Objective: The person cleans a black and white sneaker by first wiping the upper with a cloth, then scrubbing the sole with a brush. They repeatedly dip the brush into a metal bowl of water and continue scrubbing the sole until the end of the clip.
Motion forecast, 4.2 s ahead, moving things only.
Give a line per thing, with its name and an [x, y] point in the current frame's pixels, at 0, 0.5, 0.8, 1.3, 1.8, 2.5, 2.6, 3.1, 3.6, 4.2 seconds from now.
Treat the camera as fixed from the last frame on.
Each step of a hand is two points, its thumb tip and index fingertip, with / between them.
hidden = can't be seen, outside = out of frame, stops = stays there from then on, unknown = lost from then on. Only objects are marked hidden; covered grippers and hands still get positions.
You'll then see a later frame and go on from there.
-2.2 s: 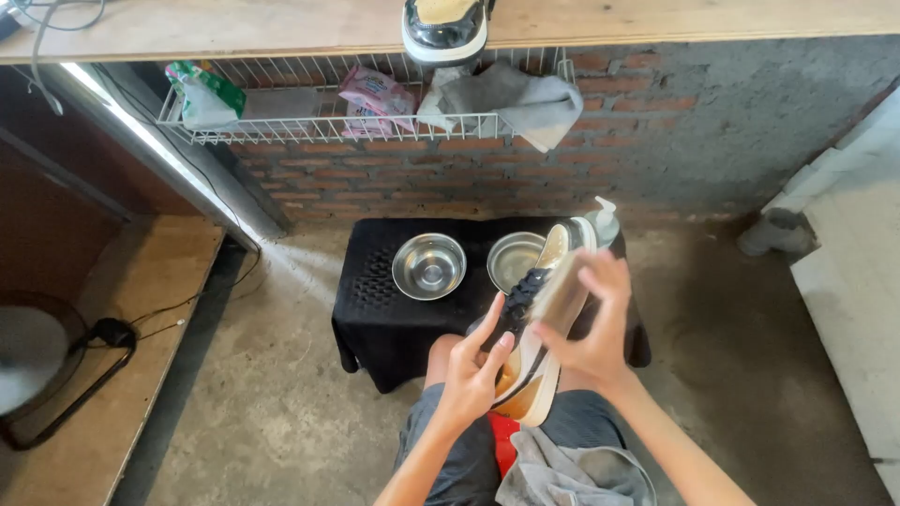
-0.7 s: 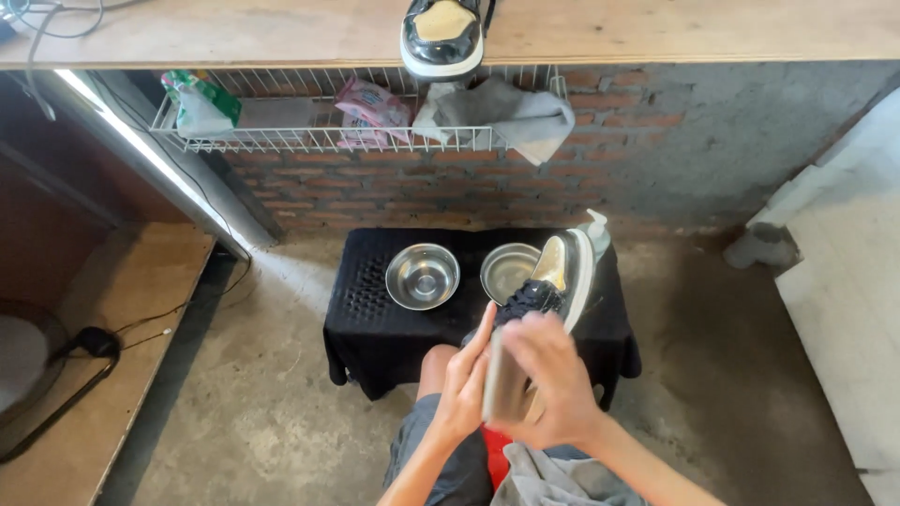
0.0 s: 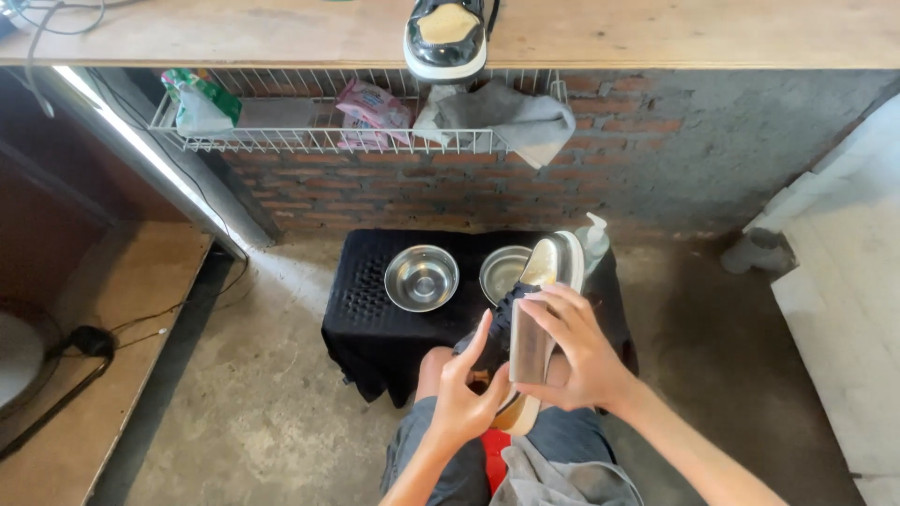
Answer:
black, white and gold sneaker: [515, 320] [524, 340] [520, 337] [517, 341] [519, 335] [522, 335] [517, 335] [529, 343] [515, 358] [515, 343]
wooden brush with brown bristles: [530, 343] [569, 272] [577, 278] [561, 317] [575, 272] [588, 248] [564, 292] [561, 266] [520, 317] [554, 333]
left hand: [507, 366]/[489, 309] [508, 372]/[492, 319] [498, 362]/[486, 312] [505, 371]/[493, 324] [506, 377]/[501, 333] [512, 383]/[512, 345] [512, 381]/[516, 345] [513, 383]/[520, 350] [512, 385]/[500, 340] [500, 375]/[476, 324]
right hand: [515, 388]/[522, 305] [546, 308]/[571, 234] [554, 315]/[571, 252] [547, 353]/[551, 284] [556, 309]/[566, 239] [571, 280]/[587, 216] [550, 328]/[549, 262] [541, 290]/[556, 236] [506, 350]/[512, 285] [539, 372]/[549, 299]

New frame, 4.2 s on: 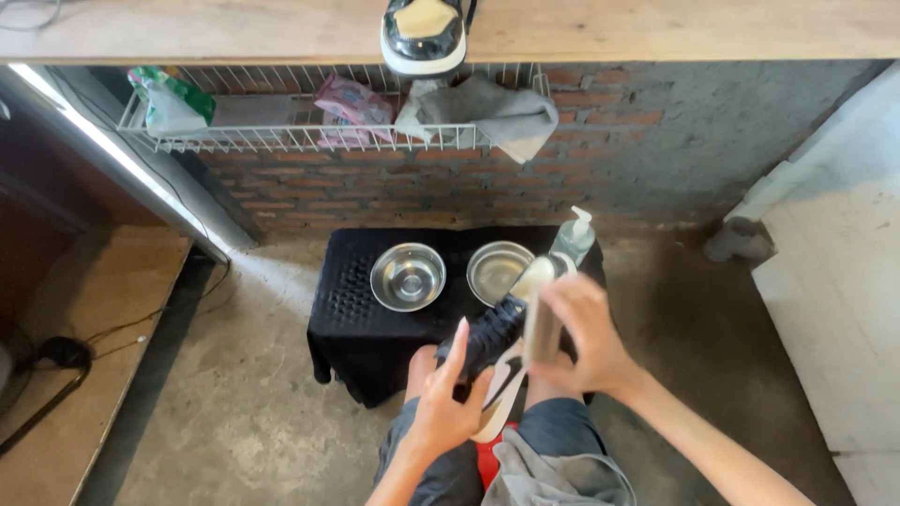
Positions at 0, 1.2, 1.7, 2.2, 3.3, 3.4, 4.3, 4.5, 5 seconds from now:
black, white and gold sneaker: [503, 342] [449, 326] [408, 311] [401, 312] [386, 309] [388, 308] [414, 309] [419, 307] [445, 300]
wooden brush with brown bristles: [541, 330] [603, 293] [507, 302] hidden hidden hidden [516, 300] [520, 301] [525, 312]
grey cloth: [554, 472] [554, 472] [554, 472] [554, 472] [554, 472] [554, 472] [554, 472] [554, 472] [520, 464]
left hand: [489, 375]/[463, 324] [423, 355]/[385, 305] [384, 345]/[331, 301] [378, 345]/[327, 302] [362, 343]/[311, 300] [363, 341]/[313, 298] [388, 343]/[340, 297] [393, 340]/[344, 293] [420, 325]/[378, 275]
right hand: [528, 371]/[536, 297] [588, 302]/[629, 284] [495, 355]/[509, 301] [461, 322]/[453, 306] [422, 312]/[447, 281] [417, 312]/[446, 283] [497, 337]/[546, 294] [499, 329]/[552, 286] [532, 477]/[527, 422]

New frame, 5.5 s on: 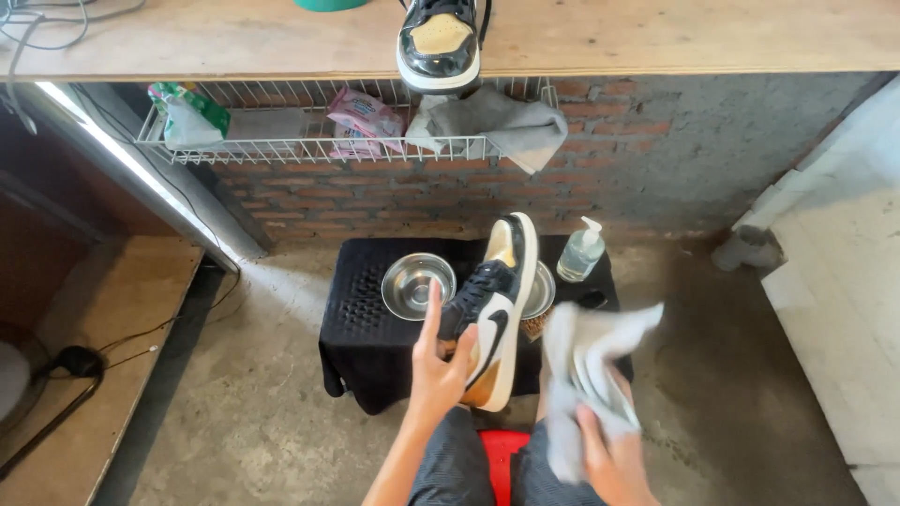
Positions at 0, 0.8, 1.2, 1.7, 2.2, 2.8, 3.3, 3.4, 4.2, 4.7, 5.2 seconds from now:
black, white and gold sneaker: [491, 309] [477, 288] [481, 297] [484, 307] [517, 343] [524, 323] [505, 310] [507, 311] [494, 327] [467, 339] [503, 328]
grey cloth: [591, 377] [445, 365] [468, 340] [498, 331] [539, 317] [579, 359] hidden hidden hidden [530, 346] [499, 386]
left hand: [471, 331]/[433, 281] [457, 318]/[423, 278] [459, 328]/[441, 287] [503, 367]/[455, 309] [525, 418]/[476, 345] [497, 329]/[481, 292] [522, 346]/[504, 304] [520, 344]/[500, 302] [510, 360]/[484, 315] [506, 376]/[468, 319] [486, 390]/[464, 322]
right hand: [587, 406]/[591, 369] [478, 338]/[495, 291] [491, 311]/[490, 281] [509, 274]/[506, 239] [571, 277]/[572, 265] [608, 338]/[613, 313] [564, 338]/[561, 307] [538, 353]/[536, 319] [545, 332]/[548, 287] [496, 349]/[475, 314] [511, 397]/[484, 384]

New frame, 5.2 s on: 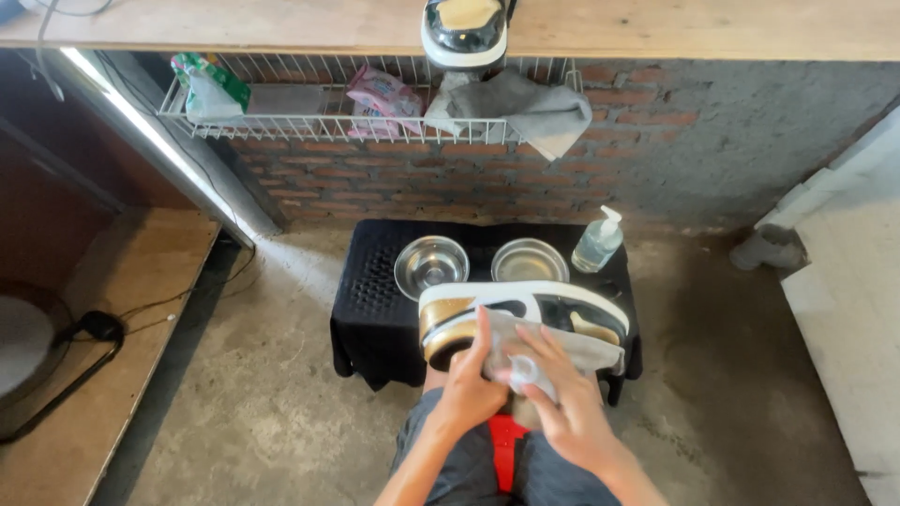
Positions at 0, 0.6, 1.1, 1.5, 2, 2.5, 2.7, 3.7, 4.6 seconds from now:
black, white and gold sneaker: [517, 315] [523, 397] [542, 404] [533, 371] [526, 365] [513, 391] [510, 380] [516, 353] [514, 379]
grey cloth: [541, 358] [648, 349] [572, 366] [582, 373] [586, 376] [525, 343] [526, 351] [549, 348] [552, 389]
left hand: [497, 375]/[478, 307] [532, 425]/[529, 346] [526, 457]/[549, 387] [520, 318]/[513, 265] [504, 309]/[492, 269] [500, 328]/[495, 286] [489, 317]/[507, 287] [486, 325]/[494, 290] [499, 394]/[478, 305]
right hand: [524, 382]/[497, 368] [528, 382]/[496, 347] [540, 357]/[528, 379] [553, 351]/[537, 333] [564, 368]/[599, 323] [511, 344]/[510, 306] [512, 339]/[516, 288] [538, 401]/[532, 372] [534, 337]/[533, 322]

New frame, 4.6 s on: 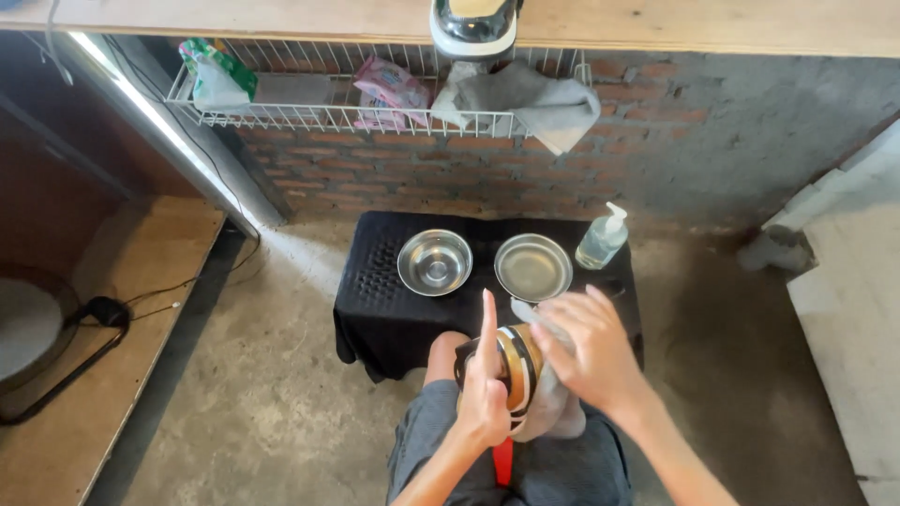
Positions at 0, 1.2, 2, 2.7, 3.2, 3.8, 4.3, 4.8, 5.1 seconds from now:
black, white and gold sneaker: [513, 368] [470, 325] [543, 376] [535, 310] [495, 298] [460, 298] stops
brush with black bristles: [610, 291] [610, 291] [610, 291] [610, 291] [610, 291] [601, 291] [576, 258] [534, 262] [543, 257]
grey cloth: [551, 379] [547, 468] [552, 450] stops
left hand: [497, 382]/[479, 294] [419, 283]/[386, 241] [557, 494]/[580, 443] [554, 442]/[502, 324] [506, 375]/[448, 334] [469, 369]/[413, 324] [477, 372]/[418, 327] stops
right hand: [535, 328]/[534, 314] [567, 423]/[598, 446] [559, 346]/[557, 374] [526, 342]/[614, 277] [483, 313]/[567, 261] [583, 304]/[623, 272] [560, 273]/[593, 239] [527, 284]/[542, 237] [520, 272]/[549, 236]

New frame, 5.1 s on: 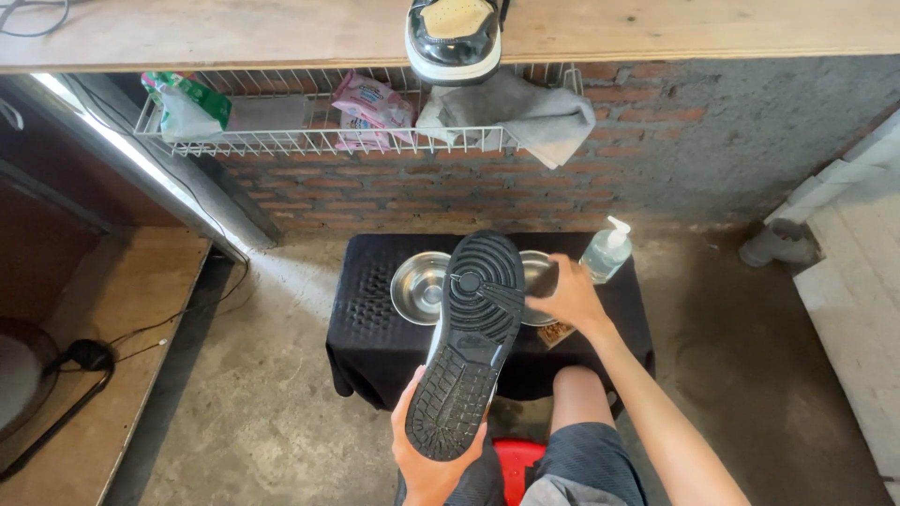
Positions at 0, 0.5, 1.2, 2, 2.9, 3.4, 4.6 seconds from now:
black, white and gold sneaker: [465, 346] [470, 346] [470, 348] [494, 348] [526, 363] [534, 371] [522, 426]
brush with black bristles: [544, 282] [553, 272] [549, 284] [536, 340] [577, 343] [569, 354] [525, 387]
left hand: [484, 424]/[415, 381] [487, 423]/[418, 384] [488, 428]/[415, 386] [509, 425]/[450, 387] [539, 451]/[511, 423] [512, 402]/[470, 319] [497, 371]/[483, 315]
right hand: [521, 301]/[549, 258] [527, 281]/[567, 248] [520, 287]/[563, 254] [526, 382]/[556, 297] [543, 341]/[598, 311] [514, 359]/[592, 321] [513, 435]/[499, 353]

